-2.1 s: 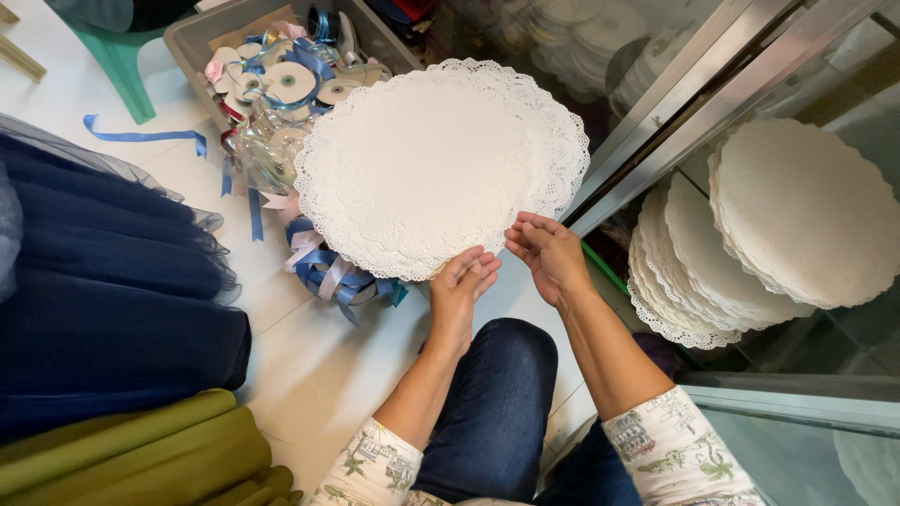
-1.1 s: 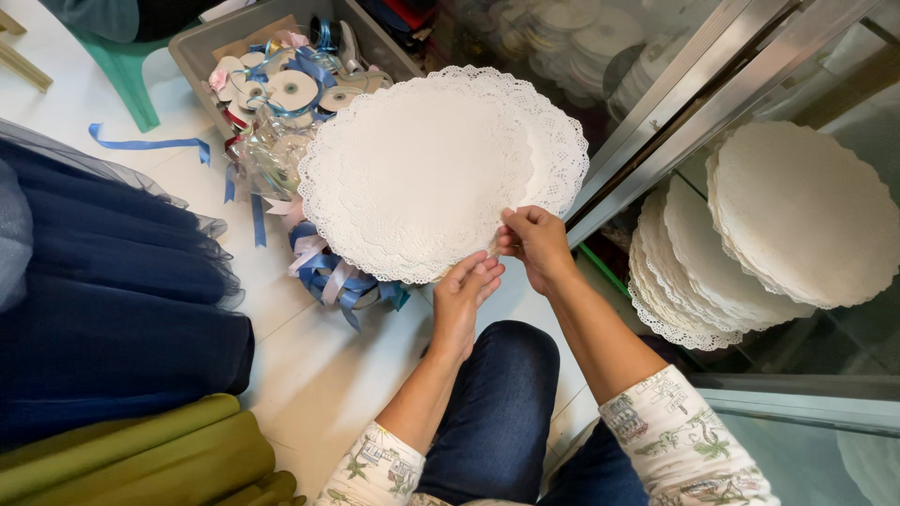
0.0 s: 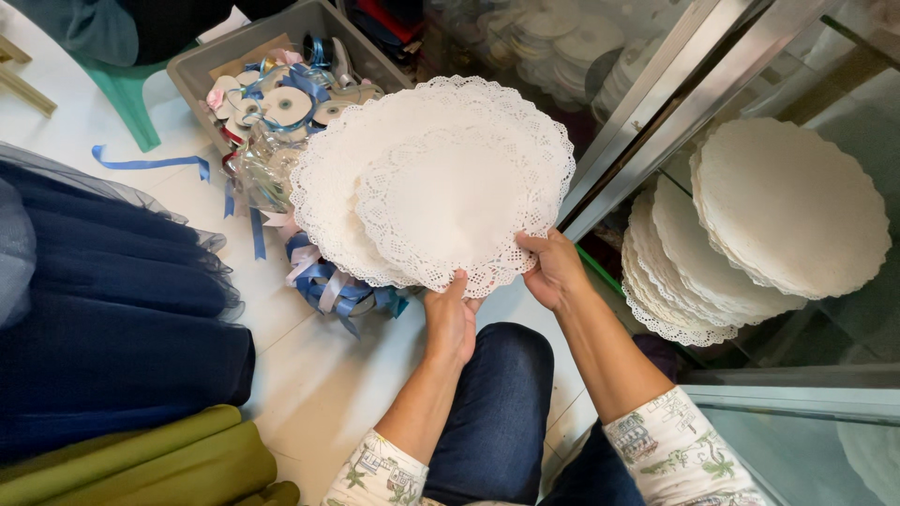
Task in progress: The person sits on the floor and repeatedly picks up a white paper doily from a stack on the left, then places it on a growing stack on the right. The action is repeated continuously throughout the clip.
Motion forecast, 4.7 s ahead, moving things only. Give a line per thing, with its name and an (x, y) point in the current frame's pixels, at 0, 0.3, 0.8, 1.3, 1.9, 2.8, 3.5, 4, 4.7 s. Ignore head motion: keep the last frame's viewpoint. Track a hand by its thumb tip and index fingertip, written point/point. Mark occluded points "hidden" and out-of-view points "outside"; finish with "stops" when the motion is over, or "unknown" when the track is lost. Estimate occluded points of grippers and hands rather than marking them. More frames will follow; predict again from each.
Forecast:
white round paper doily: (453, 209) (494, 211) (639, 232) (800, 245) (806, 195) (801, 206) stops
left hand: (462, 261)/(457, 252) (483, 270)/(477, 258) (587, 297)/(581, 284) (720, 288)/(714, 285) (742, 223)/(731, 218) (704, 245)/(681, 223) (492, 264)/(487, 241) (471, 265)/(467, 247) (471, 261)/(470, 246)
right hand: (515, 232)/(519, 217) (541, 249)/(548, 229) (656, 299)/(668, 277) (789, 313)/(813, 300) (798, 262)/(823, 260) (814, 297)/(824, 293) (552, 232)/(546, 214) (513, 227)/(509, 219) (500, 210)/(501, 212)

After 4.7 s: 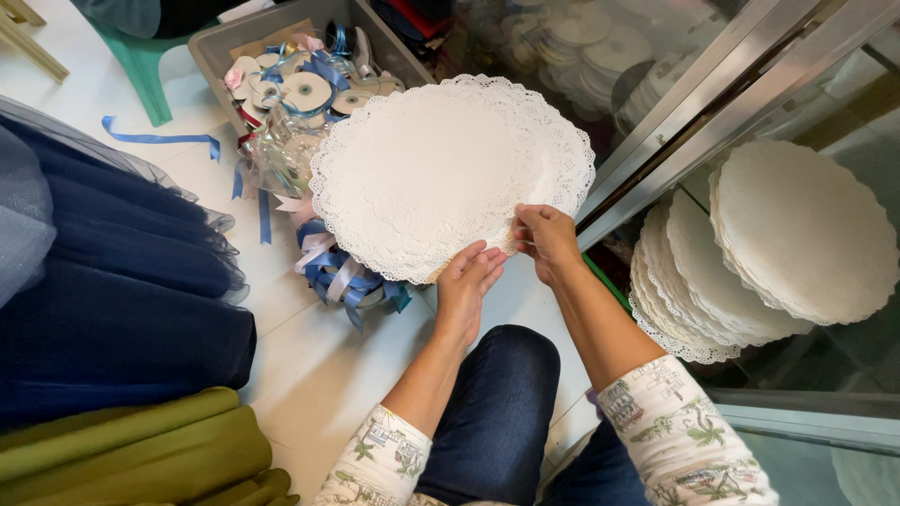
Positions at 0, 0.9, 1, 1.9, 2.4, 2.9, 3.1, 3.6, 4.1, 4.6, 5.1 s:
white round paper doily: (444, 177) (460, 182) (462, 184) (583, 219) (750, 269) (841, 246) (832, 231) (797, 225) (804, 227) (812, 232) (813, 231)
left hand: (485, 257)/(484, 243) (461, 232)/(467, 227) (464, 235)/(463, 228) (557, 283)/(554, 271) (695, 309)/(691, 303) (757, 268)/(742, 262) (758, 248)/(743, 243) (751, 238)/(730, 217) (743, 241)/(735, 205) (731, 256)/(717, 220) (733, 247)/(720, 225)
right hand: (517, 210)/(517, 212) (530, 236)/(527, 237) (531, 237)/(529, 238) (628, 272)/(639, 252) (760, 329)/(776, 315) (830, 306)/(844, 301) (827, 284)/(843, 279) (810, 290)/(830, 297) (830, 297)/(886, 301) (848, 319)/(885, 313) (818, 325)/(843, 318)

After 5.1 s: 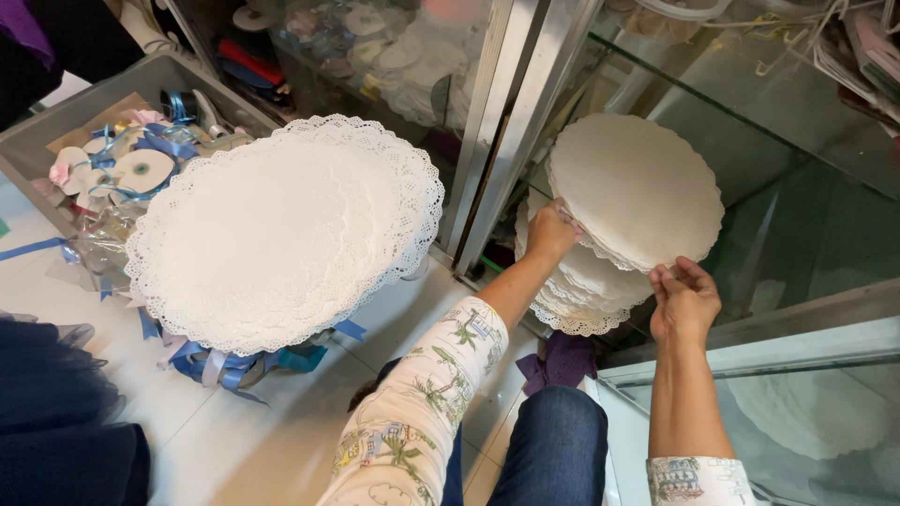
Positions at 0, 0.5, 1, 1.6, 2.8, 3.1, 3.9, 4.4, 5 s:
white round paper doily: hidden (274, 238) (274, 238) (274, 238) (261, 230) (276, 237) (385, 257) (519, 271) (647, 205)
left hand: (575, 222)/(563, 203) (520, 252)/(511, 226) (327, 322)/(325, 297) (306, 335)/(304, 315) (301, 329)/(310, 314) (252, 317)/(297, 307) (368, 334)/(359, 313) (485, 345)/(481, 329) (586, 248)/(577, 239)
right hand: (664, 272)/(681, 260) (628, 270)/(644, 259) (385, 264)/(378, 251) (355, 259)/(351, 258) (311, 286)/(306, 280) (328, 289)/(321, 288) (458, 277)/(454, 264) (579, 335)/(580, 319) (690, 279)/(699, 269)

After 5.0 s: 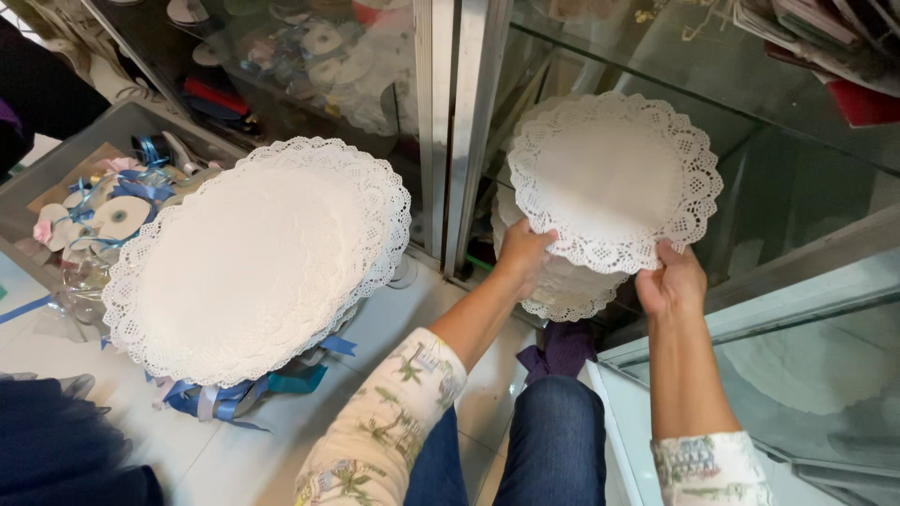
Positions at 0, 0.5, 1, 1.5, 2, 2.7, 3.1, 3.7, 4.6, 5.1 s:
white round paper doily: (615, 181) (605, 163) (603, 166) stops
white round paper doily: hidden hidden hidden (222, 284) (222, 284) (206, 285) (207, 286) (209, 292) (300, 295) (414, 277)
left hand: (553, 233)/(545, 226) (546, 205)/(531, 187) (528, 226)/(516, 204) (381, 297)/(378, 272) (289, 353)/(284, 332) (285, 347)/(301, 334) (286, 346)/(303, 334) (242, 352)/(277, 336) (323, 361)/(319, 344) (411, 357)/(410, 340)
right hand: (667, 249)/(675, 238) (654, 218)/(667, 212) (667, 220)/(691, 207) (531, 228)/(552, 204) (322, 281)/(321, 264) (320, 281)/(323, 284) (312, 289)/(321, 289) (322, 289)/(331, 291) (384, 283)/(387, 268) (487, 305)/(490, 284)

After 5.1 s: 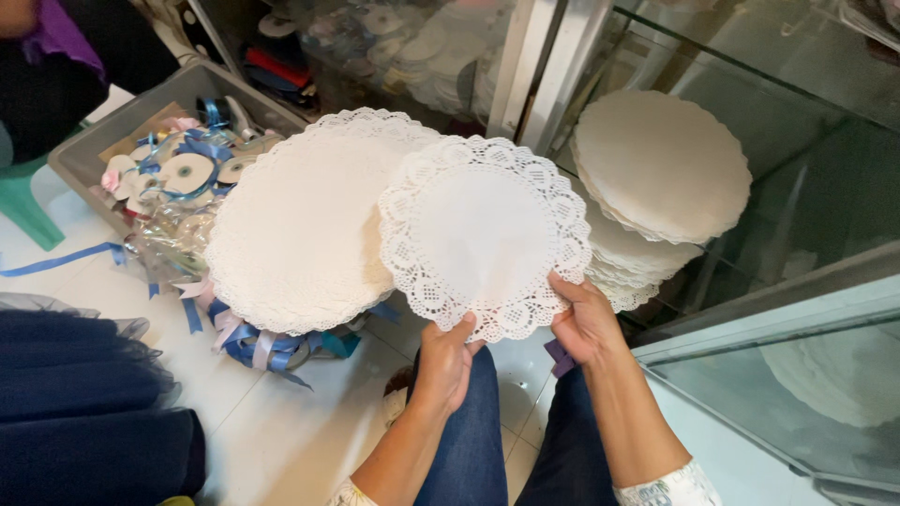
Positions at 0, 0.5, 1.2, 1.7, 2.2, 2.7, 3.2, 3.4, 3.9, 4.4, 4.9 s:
white round paper doily: (484, 236) (622, 223) (668, 159) stops
left hand: (471, 313)/(469, 298) (587, 278)/(578, 271) (627, 192)/(618, 190) (613, 187)/(590, 175) (498, 243)/(492, 225) (380, 292)/(375, 273) (379, 301)/(378, 284) stops
right hand: (547, 272)/(549, 254) (665, 270)/(673, 252) (700, 217)/(712, 208) (705, 211)/(717, 204) (729, 210)/(759, 200) (466, 231)/(457, 215) (422, 257)/(413, 251) (420, 258)/(413, 250) (414, 259)/(410, 253) (405, 261)/(400, 258) (392, 257)/(395, 254)

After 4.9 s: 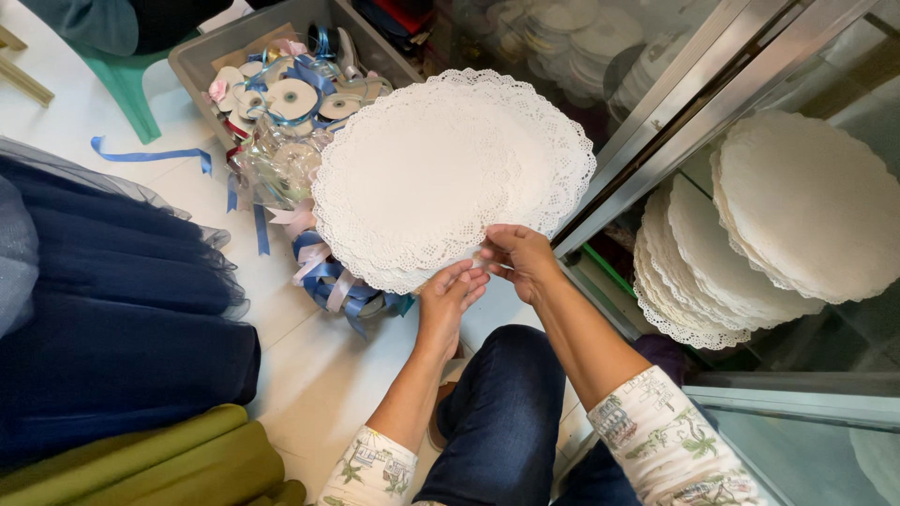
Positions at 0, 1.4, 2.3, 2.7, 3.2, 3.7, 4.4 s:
white round paper doily: (413, 179) (477, 215) (750, 278) (821, 246) (799, 204) (810, 202) (827, 204)
left hand: (466, 275)/(471, 260) (473, 276)/(465, 261) (693, 322)/(686, 312) (749, 274)/(726, 265) (752, 218)/(738, 213) (750, 223)/(732, 206) (646, 251)/(637, 231)
right hand: (489, 234)/(490, 231) (552, 238)/(551, 224) (791, 344)/(802, 324) (859, 308)/(873, 297) (824, 282)/(839, 275) (844, 274)/(848, 267) (842, 317)/(860, 301)

